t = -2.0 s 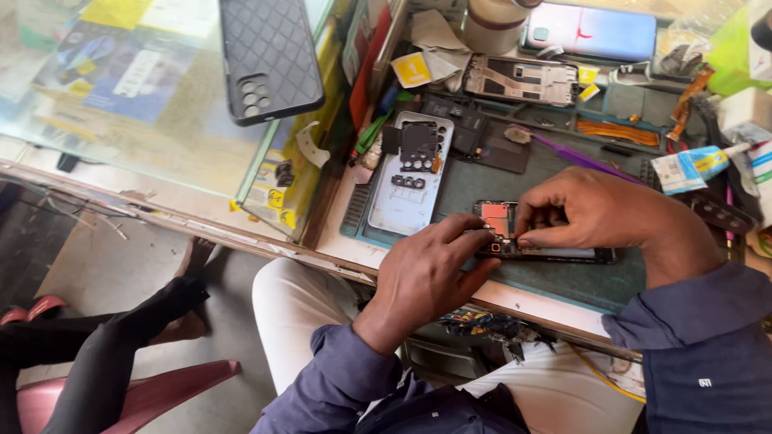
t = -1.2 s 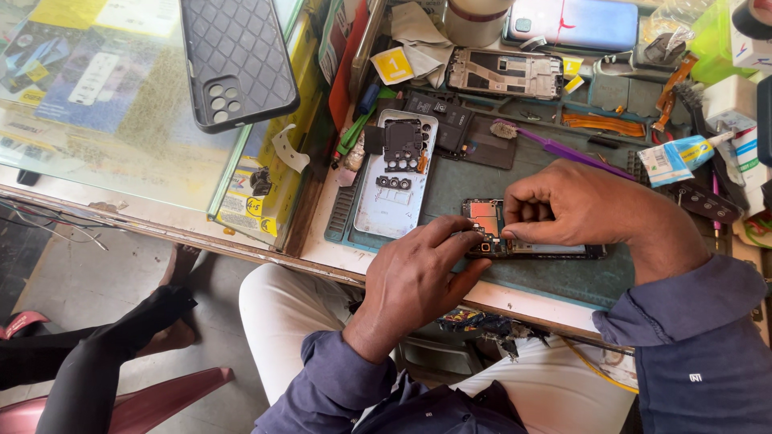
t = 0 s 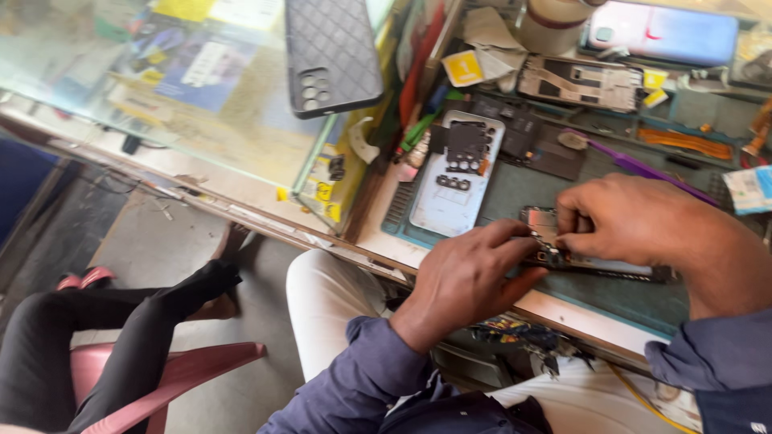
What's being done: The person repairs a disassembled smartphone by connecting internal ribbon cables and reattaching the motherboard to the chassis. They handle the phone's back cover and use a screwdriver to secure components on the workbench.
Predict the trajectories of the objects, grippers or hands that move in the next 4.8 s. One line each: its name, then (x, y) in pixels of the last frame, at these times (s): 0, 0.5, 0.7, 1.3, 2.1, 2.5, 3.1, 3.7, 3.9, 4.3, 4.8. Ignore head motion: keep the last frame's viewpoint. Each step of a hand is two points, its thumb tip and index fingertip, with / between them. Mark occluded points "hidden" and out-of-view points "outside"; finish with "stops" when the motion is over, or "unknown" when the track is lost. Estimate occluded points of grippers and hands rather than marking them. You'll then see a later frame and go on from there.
black motherboard cover plate: (466, 146) (466, 146) (466, 146) (466, 146) (466, 146) (466, 146) (466, 146) (466, 146) (466, 146) (466, 146) (482, 144)
left hand: (541, 274)/(533, 251) (539, 275)/(530, 255) (541, 274)/(531, 254) (559, 270)/(552, 246) (549, 267)/(540, 241) (551, 267)/(543, 236) (557, 257)/(549, 223) (560, 262)/(552, 221) (555, 260)/(550, 220) (486, 161)/(498, 119) (477, 161)/(498, 119)
right hand: (570, 248)/(586, 238) (557, 252)/(574, 240) (552, 249)/(573, 240) (573, 232)/(580, 221) (566, 246)/(573, 235) (571, 242)/(577, 235) (610, 200)/(624, 197) (626, 168)/(640, 155) (628, 167)/(638, 154) (624, 169)/(635, 157) (621, 184)/(623, 174)

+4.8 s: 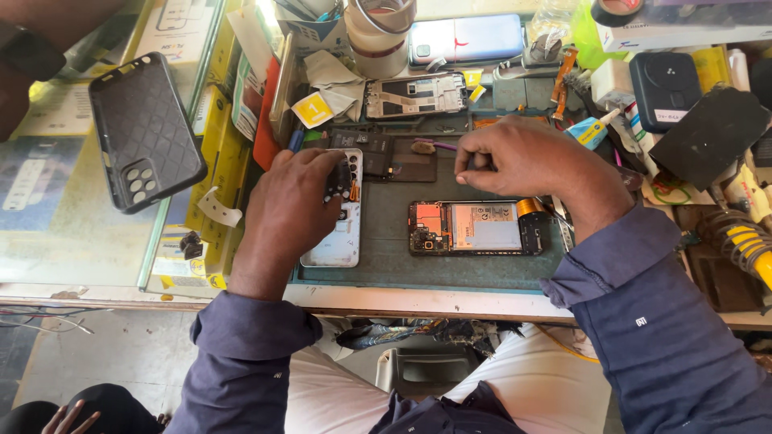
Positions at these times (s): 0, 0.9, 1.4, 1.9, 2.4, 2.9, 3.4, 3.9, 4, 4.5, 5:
black motherboard cover plate: (338, 180) (329, 179) (313, 165) (395, 178) (394, 242) (392, 256) (381, 241) (381, 234) stops
small black camera lens bracket: (340, 215) (340, 215) (340, 215) (340, 215) (340, 215) (340, 215) (340, 215) (340, 215) (340, 215) (340, 215) (317, 236)
left hand: (336, 198)/(339, 156) (333, 204)/(328, 148) (319, 195)/(313, 135) (391, 206)/(401, 145) (392, 276)/(408, 217) (383, 288)/(397, 242) (377, 270)/(378, 229) (331, 231)/(316, 199) (329, 224)/(309, 199) (315, 230)/(310, 213) (323, 239)/(318, 232)
right hand: (466, 182)/(467, 171) (457, 180)/(465, 168) (456, 180)/(462, 165) (460, 179)/(465, 166) (446, 207)/(448, 181) (439, 257)/(412, 211) (447, 263)/(412, 192) (448, 266)/(418, 200) (446, 266)/(418, 203) (447, 272)/(420, 214) (446, 269)/(417, 211)

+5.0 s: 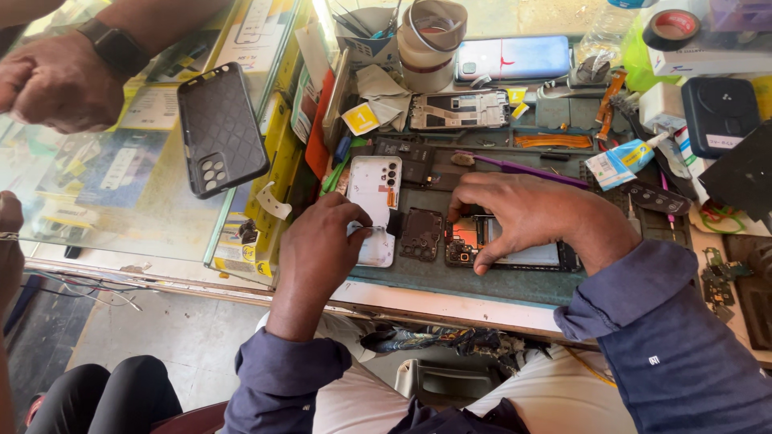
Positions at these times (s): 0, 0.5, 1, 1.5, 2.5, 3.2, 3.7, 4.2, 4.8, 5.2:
white phone back cover: (372, 211) (372, 211) (372, 211) (372, 211) (367, 204) (355, 196) (354, 197) (353, 194) (344, 185) (344, 184)
small black camera lens bracket: (364, 229) (436, 208) (442, 206) (452, 195) (453, 202) (453, 205) stops
white SIM card tray: hidden (433, 211) (433, 204) (427, 227) stops
left hand: (368, 233)/(364, 227) (421, 216)/(422, 204) (423, 207)/(423, 200) (389, 210)/(382, 199) (343, 193)/(335, 184) (328, 189)/(322, 174) (330, 193)/(320, 179) (331, 192)/(320, 175) (324, 187)/(311, 164) (323, 189)/(310, 164)
right hand: (483, 273)/(459, 215) (458, 216)/(449, 199) (462, 207)/(452, 197) (466, 196)/(461, 178) (462, 206)/(460, 187) (461, 208)/(458, 190) (458, 210)/(456, 192) stops

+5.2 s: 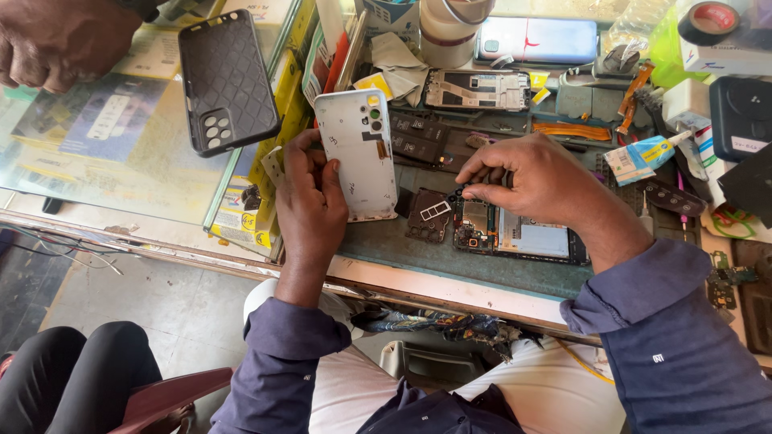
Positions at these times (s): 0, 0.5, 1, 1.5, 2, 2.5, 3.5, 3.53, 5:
white phone back cover: (358, 156) (353, 156) (356, 156) (354, 207) (367, 239) (380, 241) (320, 203) (323, 203) (366, 219)
small black camera lens bracket: (458, 193) (454, 198) (455, 197) (455, 196) (455, 195) (456, 194) (459, 185) (461, 184) (469, 174)
left hand: (330, 162)/(319, 133) (327, 161)/(315, 134) (333, 166)/(315, 132) (336, 209)/(328, 201) (337, 234)/(334, 226) (340, 235)/(347, 230) (310, 222)/(289, 206) (310, 221)/(290, 206) (333, 198)/(338, 194)
right hand: (467, 198)/(464, 180) (464, 201)/(460, 183) (465, 202)/(464, 184) (465, 201)/(464, 183) (469, 199)/(461, 183) (466, 198)/(462, 181) (478, 187)/(466, 170) (478, 186)/(466, 169) (482, 182)/(476, 163)

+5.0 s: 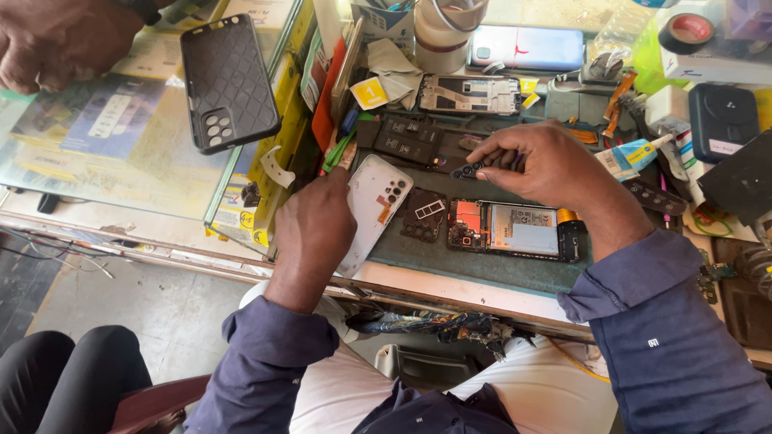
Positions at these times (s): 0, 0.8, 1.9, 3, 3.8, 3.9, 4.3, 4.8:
small black camera lens bracket: (467, 170) (461, 200) (462, 217) (467, 229) (467, 235) stops
left hand: (333, 194)/(338, 190) (430, 229)/(422, 194) (446, 223)/(446, 205) (450, 240)/(451, 221) (451, 243)/(452, 222) (452, 243)/(454, 222) (445, 249)/(449, 219) (451, 253)/(454, 236)
right hand: (480, 178)/(473, 159) (484, 204)/(472, 191) (483, 223)/(470, 214) (487, 239)/(470, 222) (490, 248)/(470, 227) (485, 242)/(467, 228) (489, 241)/(475, 233) (488, 243)/(473, 237)

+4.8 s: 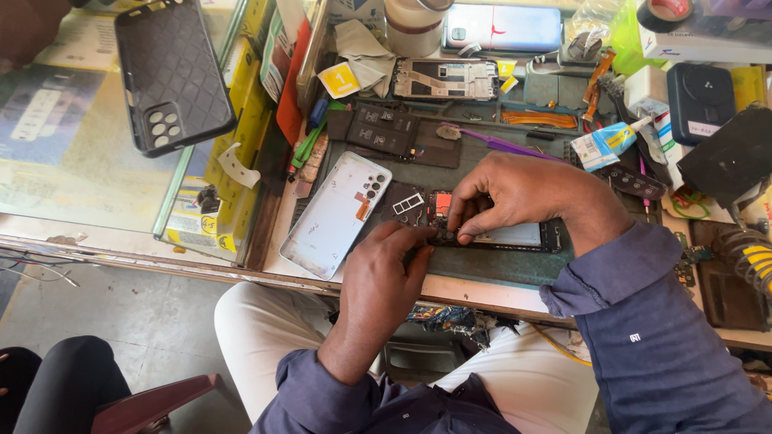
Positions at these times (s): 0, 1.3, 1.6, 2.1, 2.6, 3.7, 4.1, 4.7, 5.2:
small black camera lens bracket: (443, 234) (442, 233) (442, 230) (433, 219) (440, 184) (437, 170) (437, 172) stops
left hand: (427, 250)/(430, 232) (428, 240)/(426, 231) (433, 242)/(432, 222) (434, 228)/(427, 226) (441, 243)/(435, 237) (348, 258)/(303, 203) (340, 272)/(301, 223) (337, 284)/(278, 233) (336, 257)/(279, 206)
right hand: (466, 237)/(451, 231) (459, 238)/(447, 225) (460, 233)/(446, 221) (445, 225)/(438, 211) (447, 214)/(425, 184) (456, 184)/(452, 166) (454, 180)/(451, 167) (446, 181)/(448, 168) (439, 183)/(445, 170)

